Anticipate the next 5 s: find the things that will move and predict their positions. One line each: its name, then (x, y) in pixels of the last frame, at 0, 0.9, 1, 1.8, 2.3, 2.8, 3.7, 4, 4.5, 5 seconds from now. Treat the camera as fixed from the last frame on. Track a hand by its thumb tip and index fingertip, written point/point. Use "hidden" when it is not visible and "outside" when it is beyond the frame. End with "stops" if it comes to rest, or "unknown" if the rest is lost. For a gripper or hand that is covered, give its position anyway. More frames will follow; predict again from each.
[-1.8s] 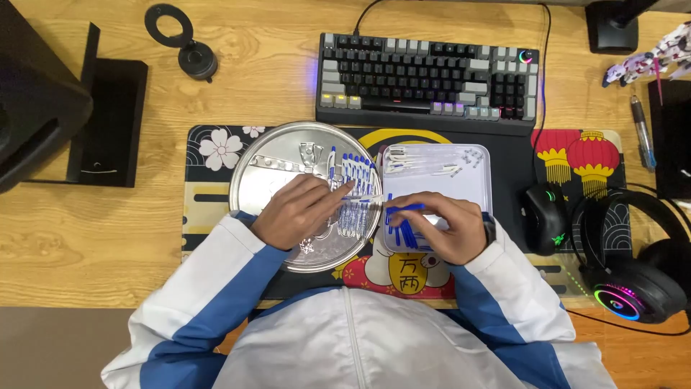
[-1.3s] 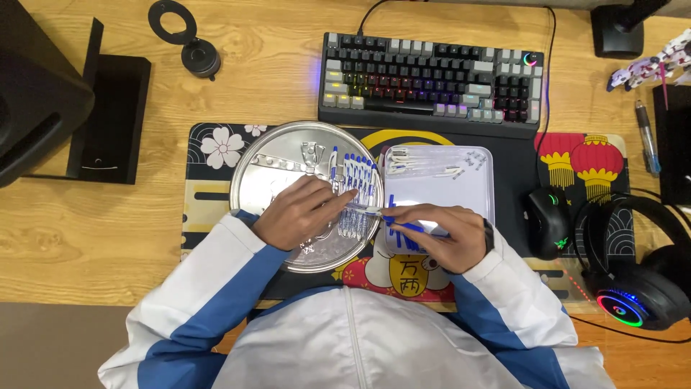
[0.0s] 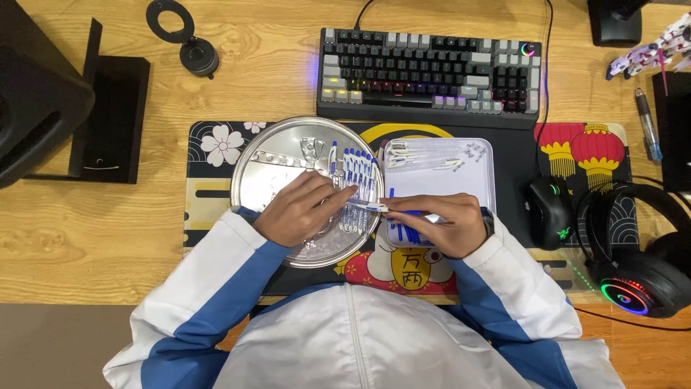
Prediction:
clear pen with white clip: (364, 205) (362, 223) (363, 226) (369, 233) (373, 234) (323, 169) (311, 175) (314, 175) (319, 175) (329, 179)
blue pen plunger: (404, 213) (397, 239) (397, 244) (395, 247) (403, 242) (333, 133) (316, 142) (319, 143) (325, 145) (333, 146)
left hand: (343, 201)/(353, 191) (347, 213)/(359, 202) (348, 213)/(359, 201) (352, 223)/(363, 213) (356, 231)/(367, 217) (322, 189)/(322, 151) (316, 189)/(304, 155) (317, 190)/(306, 155) (322, 190)/(314, 156) (334, 195)/(324, 160)
right hand: (396, 214)/(391, 207) (405, 255)/(371, 222) (411, 256)/(371, 225) (388, 260)/(366, 238) (386, 246)/(370, 237) (411, 193)/(398, 170) (337, 241)/(323, 214) (338, 242)/(325, 211) (342, 234)/(334, 209) (341, 237)/(335, 214)

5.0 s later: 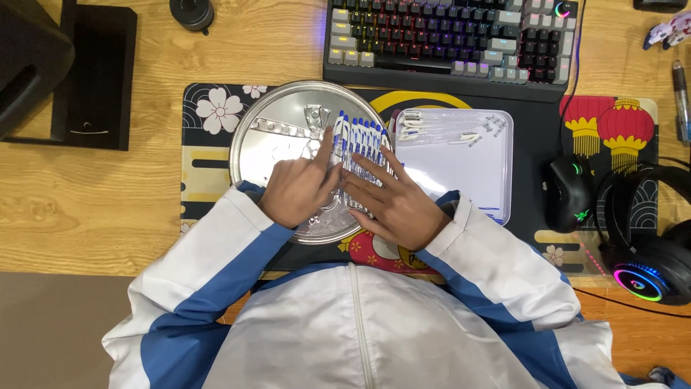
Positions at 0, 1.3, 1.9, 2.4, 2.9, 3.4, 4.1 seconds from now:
clear pen barrel with white clip: hidden hidden hidden hidden (437, 151) (442, 176) (377, 192)
left hand: (340, 168)/(330, 129) (345, 172)/(337, 138) (337, 162)/(330, 129) (334, 157)/(334, 128) (331, 159)/(336, 138) (339, 167)/(355, 148) (364, 200)/(376, 182)
right hand: (347, 212)/(341, 188) (437, 151)/(436, 144) (436, 155)/(437, 143) (436, 159)/(437, 154) (439, 150)/(437, 147) (420, 169)/(423, 164) (388, 195)/(380, 185)

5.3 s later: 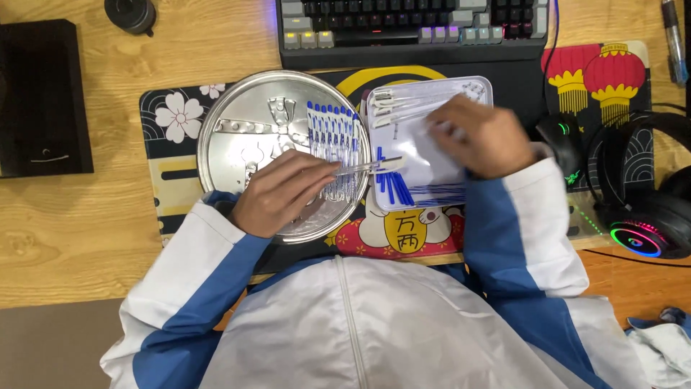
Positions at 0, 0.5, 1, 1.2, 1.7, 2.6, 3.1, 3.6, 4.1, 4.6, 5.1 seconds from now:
right hand: (434, 132)/(430, 122) (408, 134)/(405, 134) (413, 131)/(411, 132) (421, 137)/(422, 135) (429, 153)/(430, 151) (414, 166)/(404, 160) (408, 169)/(398, 166) (413, 158)/(403, 155) (414, 161)/(402, 157) (408, 163)/(396, 158) (397, 183)/(381, 167)

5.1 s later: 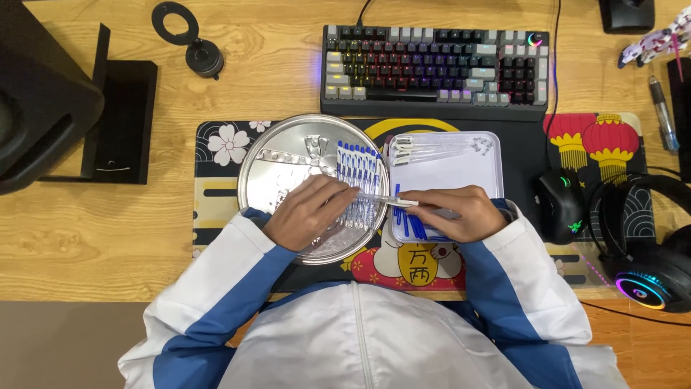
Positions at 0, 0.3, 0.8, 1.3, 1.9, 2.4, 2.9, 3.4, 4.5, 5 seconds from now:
clear pen barrel with white clip: (381, 200) (377, 204) (375, 203) (376, 203) (376, 203) (374, 204) (373, 200) (372, 197) (368, 205) (368, 207)
thin blue ink refill: hidden hidden hidden hidden (453, 224) (457, 215) (463, 203) (466, 203) (464, 227) (453, 232)
right hand: (414, 213)/(401, 197) (404, 214)/(394, 201) (435, 233)/(436, 220) (439, 238)/(437, 230) (440, 232)/(439, 224) (445, 196)/(432, 182) (440, 191)/(433, 191) (426, 201)/(417, 204) (420, 223)/(409, 223) (411, 225)/(403, 225)

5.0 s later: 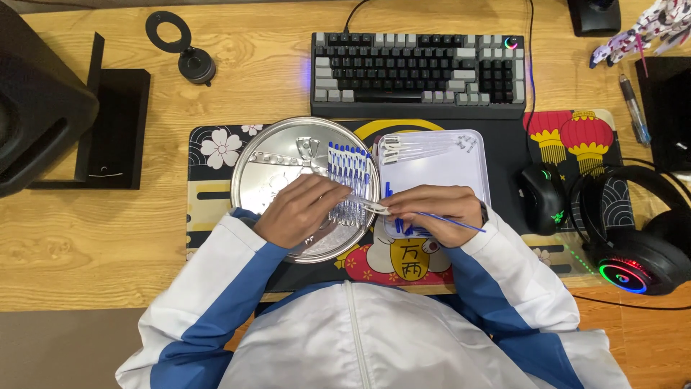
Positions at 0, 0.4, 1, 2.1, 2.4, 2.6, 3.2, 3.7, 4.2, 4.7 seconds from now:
thin blue ink refill: (441, 218) (453, 221) (422, 222) (357, 204) stops
right hand: (401, 214)/(393, 214) (411, 214)/(402, 214) (385, 222)/(375, 213) (392, 216)/(383, 197) (397, 206)/(391, 189) (398, 213)/(391, 194) (402, 215)/(395, 198) (404, 219)/(403, 208) (402, 216)/(401, 205) (402, 223)/(400, 207)

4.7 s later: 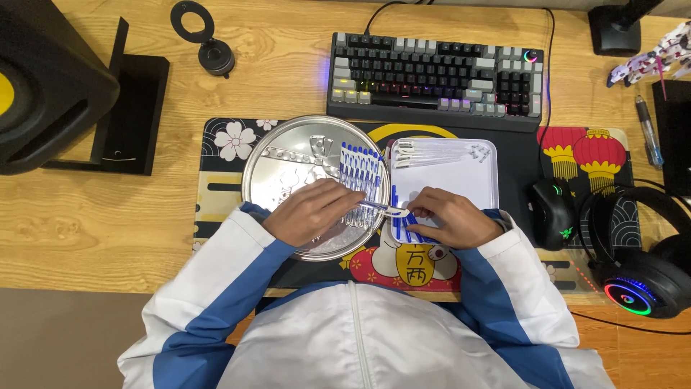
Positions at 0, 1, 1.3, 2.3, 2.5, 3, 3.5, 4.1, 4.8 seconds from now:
blue pen plunger: hidden (423, 227) (422, 224) (422, 211) (421, 201) (432, 198) (442, 195) (414, 190) (421, 200)
left hand: (352, 208)/(364, 196) (353, 208)/(365, 197) (353, 209)/(365, 197) (356, 210)/(366, 198) (355, 208)/(365, 196) (357, 208)/(368, 195) (357, 196)/(368, 188) (351, 192)/(362, 183) (351, 195)/(362, 186)
right hand: (410, 228)/(409, 212) (411, 230)/(410, 221) (411, 227)/(408, 218) (418, 200)/(413, 183) (419, 192)/(414, 176) (419, 196)/(416, 189) (427, 195)/(426, 188) (418, 201)/(410, 193) (420, 203)/(411, 194)

